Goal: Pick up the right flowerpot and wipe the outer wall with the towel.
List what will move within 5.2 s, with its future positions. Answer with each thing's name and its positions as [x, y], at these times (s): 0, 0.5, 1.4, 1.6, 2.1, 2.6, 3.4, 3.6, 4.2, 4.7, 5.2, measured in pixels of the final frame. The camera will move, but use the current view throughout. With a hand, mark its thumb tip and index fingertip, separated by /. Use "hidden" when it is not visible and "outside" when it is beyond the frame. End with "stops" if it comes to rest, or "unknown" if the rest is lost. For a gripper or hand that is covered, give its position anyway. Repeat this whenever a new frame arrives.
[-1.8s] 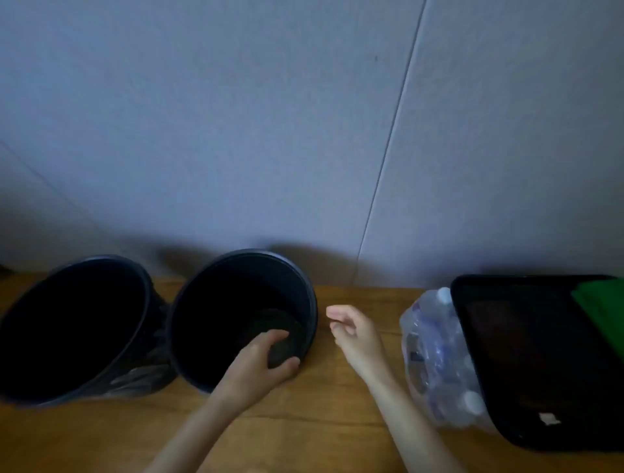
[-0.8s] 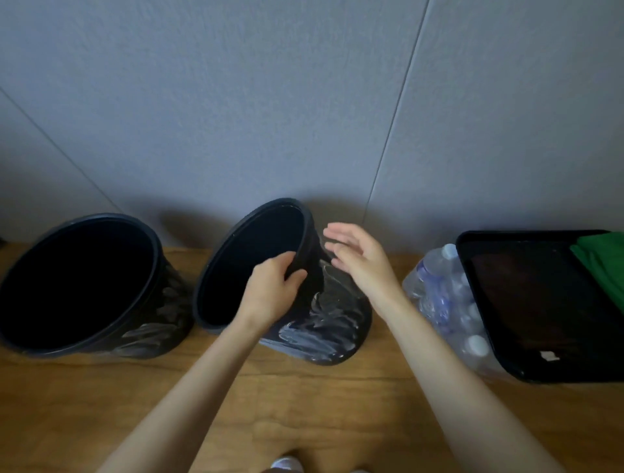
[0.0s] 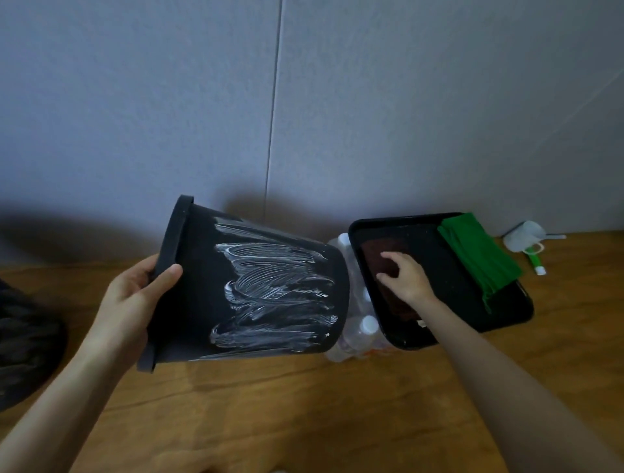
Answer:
black plastic flowerpot: [249, 288] [251, 286] [228, 316] [216, 311] [212, 309] [237, 305] [191, 294] [187, 289] [183, 307] [206, 299] [199, 307]
brown towel: [388, 273] [382, 262] [285, 284] [212, 306] [284, 297] [187, 332] [253, 295] [280, 289] [271, 297] [186, 322] [235, 315]
left hand: [182, 263]/[195, 250] [173, 265]/[190, 252] [159, 302]/[174, 297] [159, 304]/[171, 296] [143, 320]/[163, 312] [145, 313]/[162, 311] [140, 315]/[152, 305] [155, 322]/[163, 301] [154, 349]/[164, 334] [171, 322]/[173, 300] [180, 349]/[196, 308]
right hand: [378, 273]/[381, 253] [387, 273]/[391, 244] [274, 288]/[291, 281] [212, 313]/[228, 271] [287, 285]/[290, 247] [195, 324]/[183, 272] [263, 273]/[259, 223] [287, 273]/[295, 228] [279, 275]/[282, 234] [189, 295]/[191, 247] [242, 294]/[249, 255]

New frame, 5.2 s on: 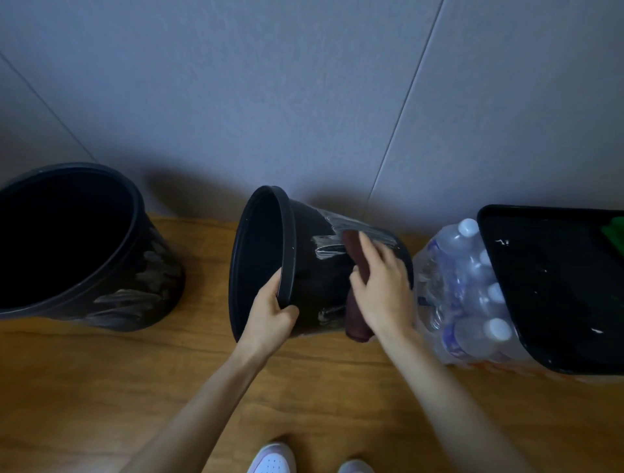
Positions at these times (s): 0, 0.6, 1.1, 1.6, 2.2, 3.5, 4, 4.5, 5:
black plastic flowerpot: [317, 268] [316, 279] [319, 275] [322, 274] [321, 279] [331, 281] [333, 275] [335, 274] [339, 278]
brown towel: [357, 283] [363, 285] [363, 283] [345, 287] [343, 288] [399, 298] [361, 295] [373, 293] [413, 295]
left hand: [293, 307]/[315, 268] [279, 317]/[295, 284] [294, 311]/[312, 280] [302, 308]/[313, 263] [292, 247]/[307, 255] [300, 262]/[314, 256] [311, 260]/[319, 253] [312, 256]/[314, 245] [303, 263]/[318, 253]
right hand: [354, 265]/[366, 225] [357, 273]/[364, 232] [360, 258]/[359, 226] [343, 265]/[342, 227] [339, 258]/[339, 228] [406, 264]/[408, 244] [363, 266]/[369, 236] [382, 267]/[392, 243] [420, 267]/[431, 250]

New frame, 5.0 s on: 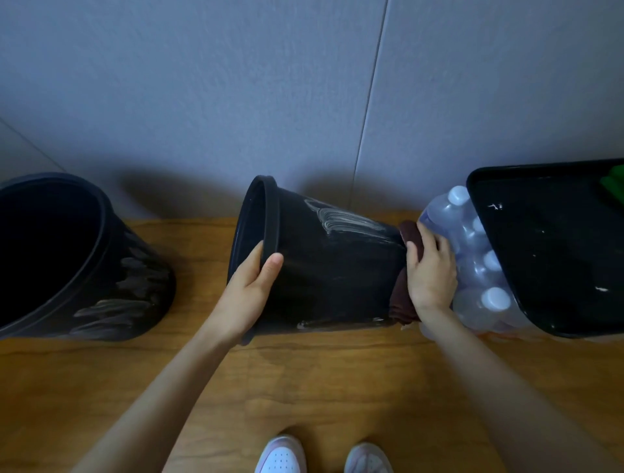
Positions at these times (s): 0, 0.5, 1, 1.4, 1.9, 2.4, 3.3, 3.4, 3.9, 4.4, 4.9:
black plastic flowerpot: [320, 263] [308, 264] [305, 267] [303, 269] [296, 271] [299, 268] [305, 268] stops
brown towel: [407, 273] [345, 265] [390, 278] [316, 259] [373, 269] [359, 258] [322, 254] [355, 266] [294, 243] [396, 271] [341, 251]
left hand: [280, 253]/[295, 239] [298, 236]/[312, 233] [282, 258]/[297, 245] [284, 258]/[300, 248] [281, 265]/[298, 256] [276, 264]/[293, 252] [276, 218]/[289, 230] [268, 221]/[282, 226] [277, 227]/[292, 234] [270, 233]/[280, 225] [277, 232]/[291, 233]
right hand: [411, 243]/[422, 224] [340, 237]/[355, 195] [397, 239]/[402, 226] [312, 229]/[321, 190] [378, 230]/[381, 210] [356, 218]/[359, 201] [321, 235]/[321, 198] [353, 235]/[355, 206] [284, 223]/[287, 186] [399, 244]/[402, 225] [343, 224]/[343, 196]

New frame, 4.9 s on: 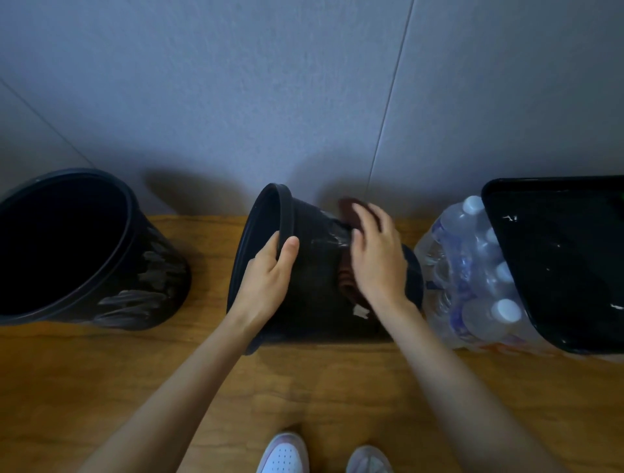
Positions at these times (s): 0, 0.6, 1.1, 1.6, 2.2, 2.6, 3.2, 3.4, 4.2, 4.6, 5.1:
brown towel: [353, 256] [313, 242] [412, 272] [400, 230] [375, 249] [369, 240] [373, 238] [380, 245] [343, 266] [383, 232] [346, 246]
left hand: [293, 234]/[306, 235] [292, 228]/[307, 236] [284, 231]/[298, 229] [291, 228]/[285, 200] [333, 212]/[343, 225] [318, 223]/[326, 225] [318, 221]/[322, 228] [322, 217]/[327, 229] [320, 232]/[330, 229] [295, 233]/[293, 190] [284, 251]/[295, 229]
right hand: [356, 229]/[357, 202] [310, 231]/[313, 204] [420, 247]/[424, 229] [419, 209]/[401, 209] [386, 224]/[349, 217] [406, 212]/[385, 185] [404, 214]/[418, 209] [377, 196]/[395, 203] [341, 252]/[350, 232] [378, 218]/[382, 202] [334, 250]/[341, 216]

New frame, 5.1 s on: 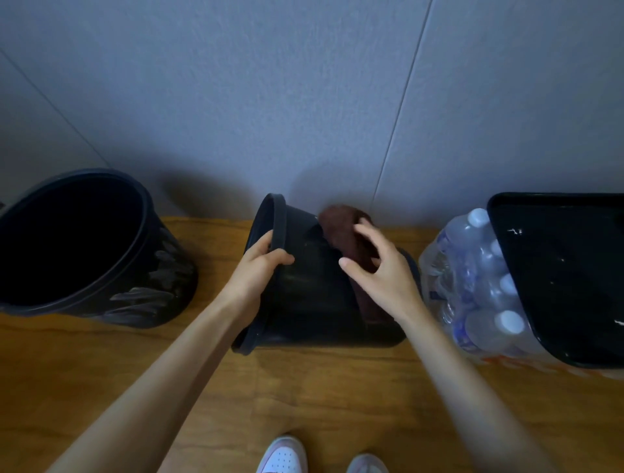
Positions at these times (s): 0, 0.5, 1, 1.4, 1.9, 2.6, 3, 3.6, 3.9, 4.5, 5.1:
black plastic flowerpot: [322, 277] [327, 279] [327, 282] [336, 282] [333, 282] [329, 283] [336, 279] [329, 296] [338, 296] [334, 299] [336, 301]
brown towel: [353, 252] [309, 246] [401, 274] [316, 243] [415, 285] [412, 281] [345, 250] [388, 287] [332, 266] [369, 273] [411, 292]
left hand: [293, 254]/[304, 234] [292, 283]/[310, 244] [268, 303]/[290, 256] [293, 292]/[308, 243] [280, 302]/[308, 256] [280, 305]/[299, 267] [293, 312]/[325, 279] [316, 214]/[325, 222] [320, 221]/[336, 225] [317, 227]/[331, 231] [332, 232]/[346, 239]
right hand: [341, 255]/[349, 223] [294, 253]/[301, 212] [409, 257]/[413, 241] [302, 233]/[304, 202] [423, 278]/[430, 257] [412, 278]/[413, 254] [337, 242]/[336, 210] [384, 273]/[384, 247] [327, 248]/[325, 218] [378, 249]/[377, 232] [423, 271]/[423, 261]

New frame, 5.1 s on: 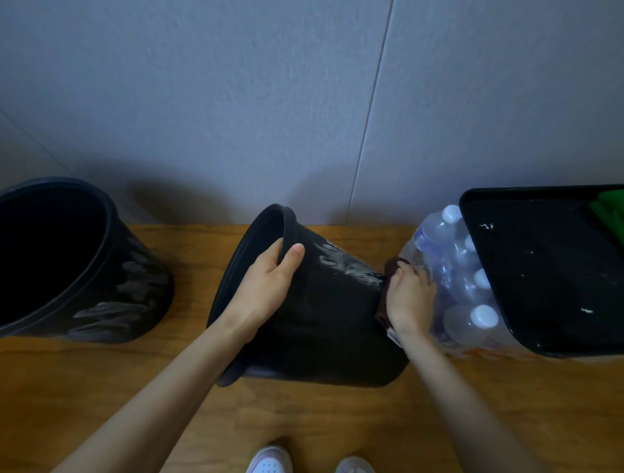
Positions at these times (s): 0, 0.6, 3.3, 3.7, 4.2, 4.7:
black plastic flowerpot: [310, 307] [313, 309] [303, 274] [305, 278] [304, 279] [311, 277]
brown towel: [390, 291] [391, 280] [365, 268] [341, 252] [370, 263] [322, 264]
left hand: [303, 236]/[318, 242] [314, 246]/[329, 247] [299, 237]/[307, 224] [296, 231]/[313, 238] [274, 230]/[296, 235] [292, 232]/[313, 230]
right hand: [400, 270]/[400, 260] [397, 261]/[392, 258] [364, 249]/[372, 229] [331, 248]/[361, 208] [366, 262]/[375, 232] [316, 248]/[324, 217]

